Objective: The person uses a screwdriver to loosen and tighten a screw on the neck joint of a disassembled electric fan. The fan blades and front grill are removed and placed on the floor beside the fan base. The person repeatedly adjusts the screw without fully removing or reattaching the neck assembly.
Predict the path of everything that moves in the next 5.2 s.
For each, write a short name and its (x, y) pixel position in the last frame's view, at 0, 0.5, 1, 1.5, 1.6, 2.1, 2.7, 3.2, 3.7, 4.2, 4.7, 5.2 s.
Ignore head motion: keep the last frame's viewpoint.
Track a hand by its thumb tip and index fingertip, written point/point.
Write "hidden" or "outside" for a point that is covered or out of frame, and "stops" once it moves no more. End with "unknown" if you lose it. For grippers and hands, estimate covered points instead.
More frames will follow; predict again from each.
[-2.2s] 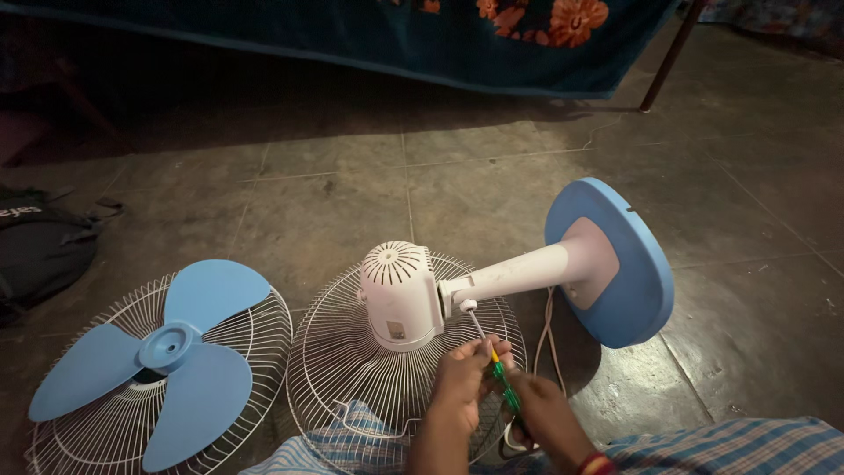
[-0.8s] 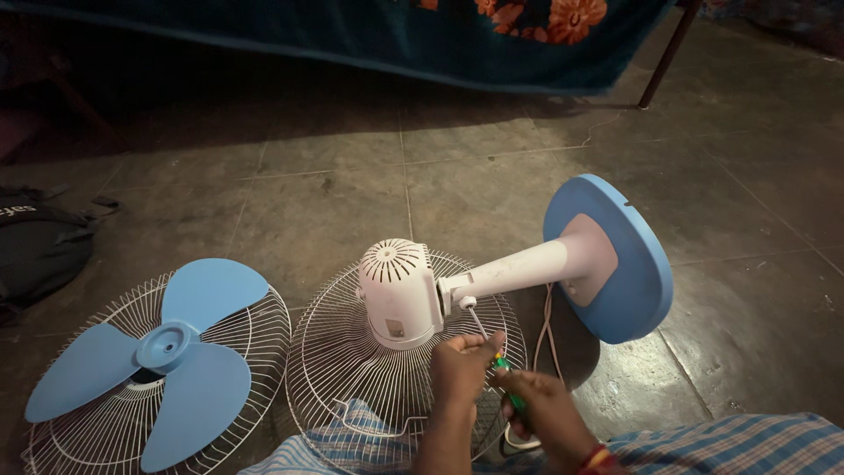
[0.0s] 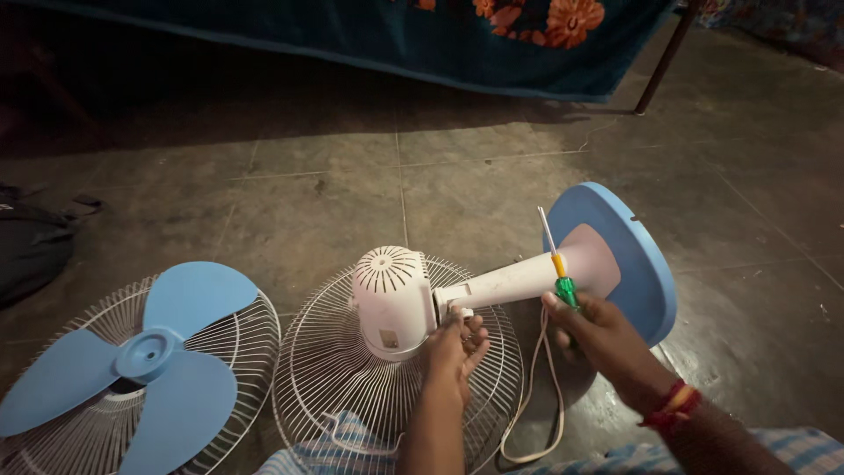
green and yellow screwdriver: (562, 276) (552, 282) (547, 291) (543, 294) (541, 296) (541, 295) (519, 321) (523, 285) (512, 252) stops
left hand: (458, 312)/(466, 315) (468, 303)/(469, 312) (465, 308)/(467, 313) (457, 307)/(476, 311) (470, 306)/(474, 313) (460, 303)/(483, 306) (458, 305)/(475, 308) (454, 315)/(483, 310) (470, 312)/(465, 316) (466, 312)/(458, 310) (462, 306)/(475, 308) (458, 318)/(470, 319)
right hand: (552, 301)/(560, 328) (534, 308)/(542, 318) (529, 317)/(551, 333) (527, 318)/(549, 331) (527, 321)/(547, 332) (527, 321)/(549, 335) (520, 331)/(527, 343) (527, 305)/(535, 286) (506, 268)/(515, 259) stops

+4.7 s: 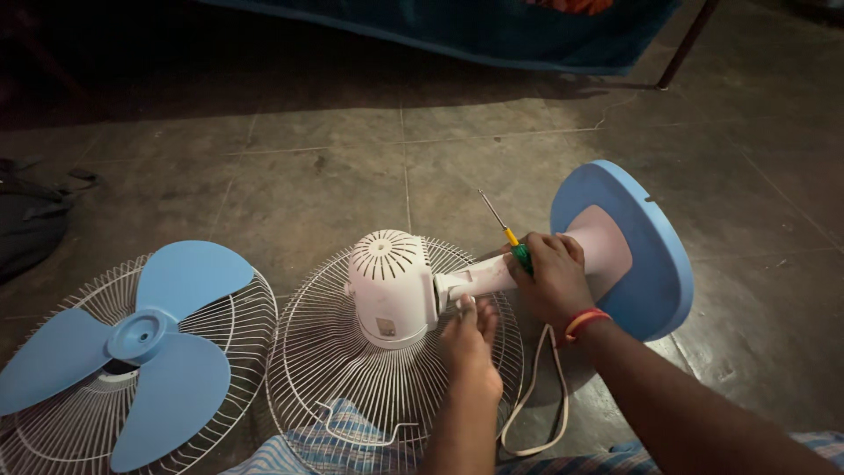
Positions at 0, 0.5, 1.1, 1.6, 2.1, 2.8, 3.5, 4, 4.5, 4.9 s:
green and yellow screwdriver: (516, 244) (517, 247) (539, 286) (520, 369) (505, 366) (502, 368) (508, 367) (498, 356) stops
left hand: (465, 297)/(478, 299) (460, 309)/(472, 310) (456, 303)/(464, 301) (462, 303)/(466, 302) (462, 300)/(463, 300) (456, 307)/(461, 303) (495, 328)/(507, 332) (484, 336)/(497, 328) (490, 339)/(494, 341) (487, 340)/(504, 340)
right hand: (511, 259)/(519, 251) (510, 261)/(517, 254) (530, 306)/(537, 296) (514, 381)/(523, 363) (502, 383)/(516, 372) (495, 380)/(509, 371) (497, 390)/(502, 395) (518, 367)/(496, 381) (501, 392)/(517, 373) (511, 370)/(494, 402)

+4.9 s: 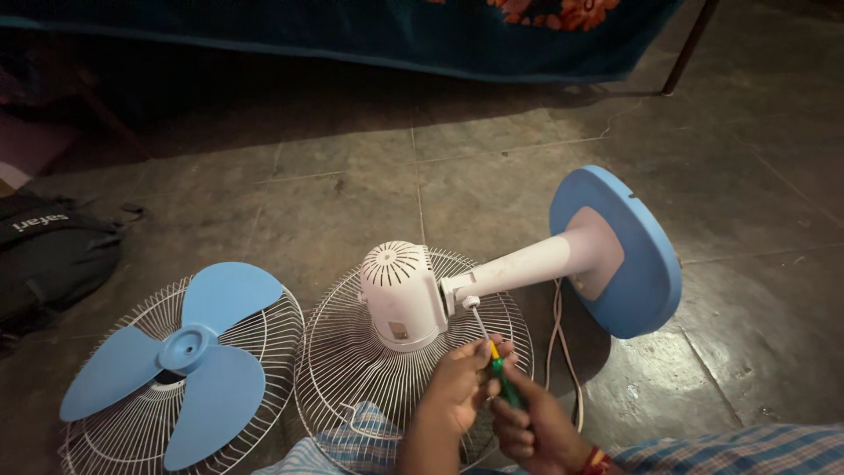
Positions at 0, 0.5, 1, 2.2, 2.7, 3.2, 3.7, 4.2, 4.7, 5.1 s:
green and yellow screwdriver: (496, 358) (496, 361) (497, 360) (504, 359) (506, 364) (513, 362) (499, 362) (503, 362) (499, 364) (495, 357)
left hand: (487, 337)/(504, 337) (502, 341)/(495, 350) (489, 337)/(496, 341) (461, 312)/(460, 289) (465, 308)/(450, 280) (465, 306)/(454, 282) (459, 302)/(453, 278) (460, 302)/(456, 281) (458, 301)/(459, 289) (461, 302)/(454, 280)
right hand: (512, 365)/(496, 394) (496, 386)/(511, 373) (514, 362)/(497, 386) (522, 364)/(522, 389) (518, 364)/(511, 390) (502, 367)/(517, 358) (510, 360)/(490, 367) (491, 367)/(502, 353) (495, 368)/(484, 367) (500, 355)/(480, 362)

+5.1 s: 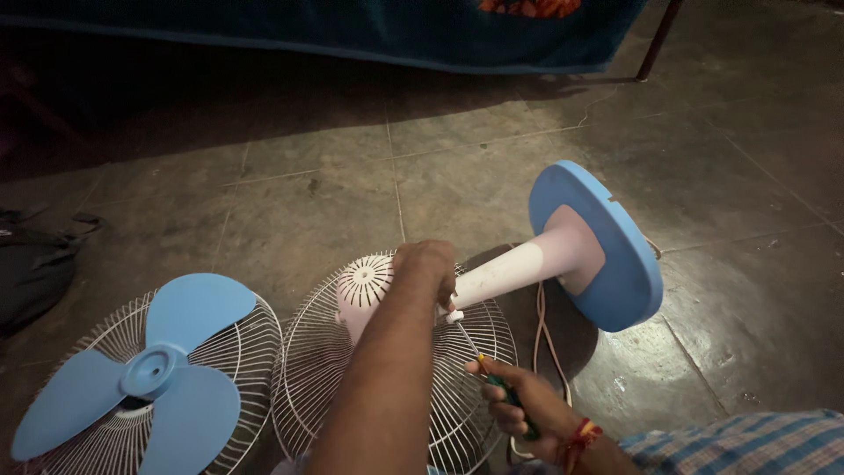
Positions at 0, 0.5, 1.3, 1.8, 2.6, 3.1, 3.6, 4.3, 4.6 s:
green and yellow screwdriver: (485, 365) (482, 363) (493, 371) (487, 375) (487, 369) (485, 370) (486, 383) (495, 369) (498, 368)
left hand: (449, 310)/(441, 286) (450, 311)/(440, 290) (449, 307)/(440, 288) (452, 313)/(436, 293) (451, 313)/(438, 289) (455, 320)/(447, 292) (463, 321)/(454, 286) (445, 306)/(439, 282) (453, 306)/(443, 279)
right hand: (491, 364)/(471, 371) (482, 363)/(471, 373) (488, 387)/(493, 361) (480, 379)/(484, 363) (488, 382)/(488, 358) (492, 361)/(469, 357) (474, 390)/(476, 362) (496, 395)/(499, 353) (492, 378)/(504, 361)

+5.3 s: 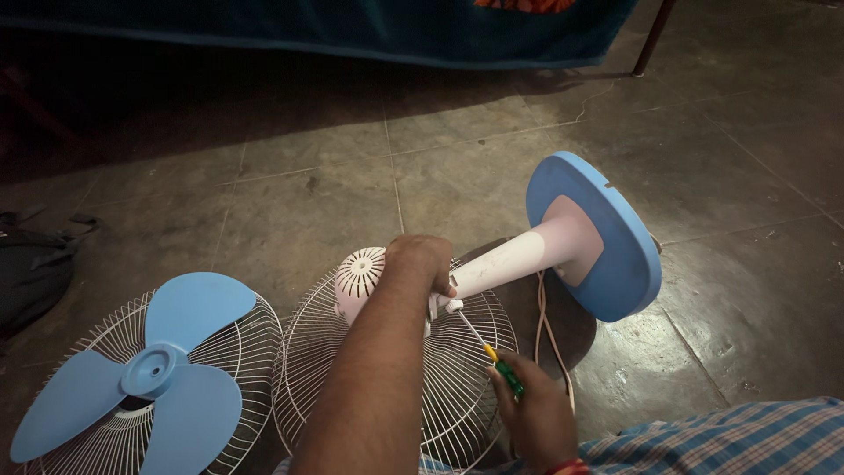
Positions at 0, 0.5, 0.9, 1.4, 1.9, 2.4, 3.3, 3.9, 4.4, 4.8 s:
right hand: (490, 373)/(498, 351) (489, 372)/(491, 343) (494, 362)/(480, 359) (470, 364)/(487, 356) (483, 359)/(482, 363) (470, 369)/(475, 359) (497, 350)/(476, 356) (486, 365)/(497, 346) (497, 350)/(476, 358) (474, 364)/(485, 355)

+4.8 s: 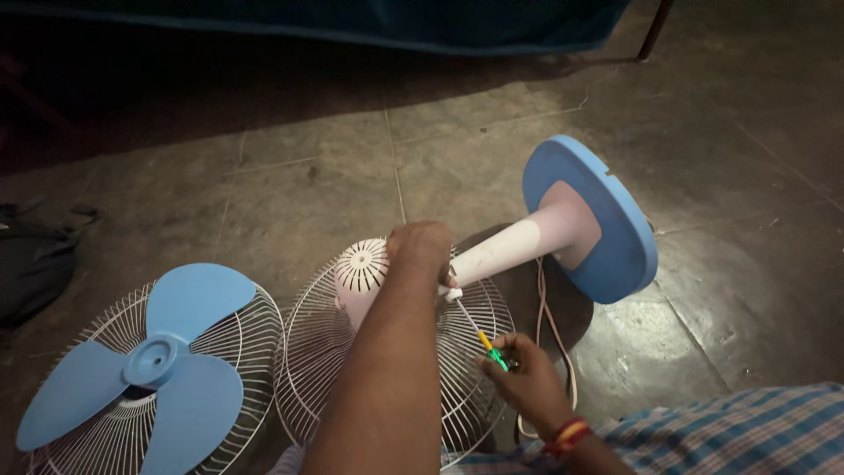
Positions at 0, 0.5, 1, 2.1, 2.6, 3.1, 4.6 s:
green and yellow screwdriver: (491, 348) (494, 351) (492, 351) (494, 350) (489, 351) (494, 357) (512, 208)
left hand: (447, 289)/(432, 265) (451, 287)/(437, 265) (452, 290)/(440, 267) (454, 292)/(436, 268) (453, 288)/(436, 260) (479, 281)/(476, 261) (428, 278)/(449, 288)
right hand: (476, 356)/(488, 347) (485, 356)/(492, 343) (507, 343)/(488, 360) (483, 351)/(483, 349) (488, 346)/(481, 348) (500, 354)/(480, 358) (493, 213)/(489, 221)

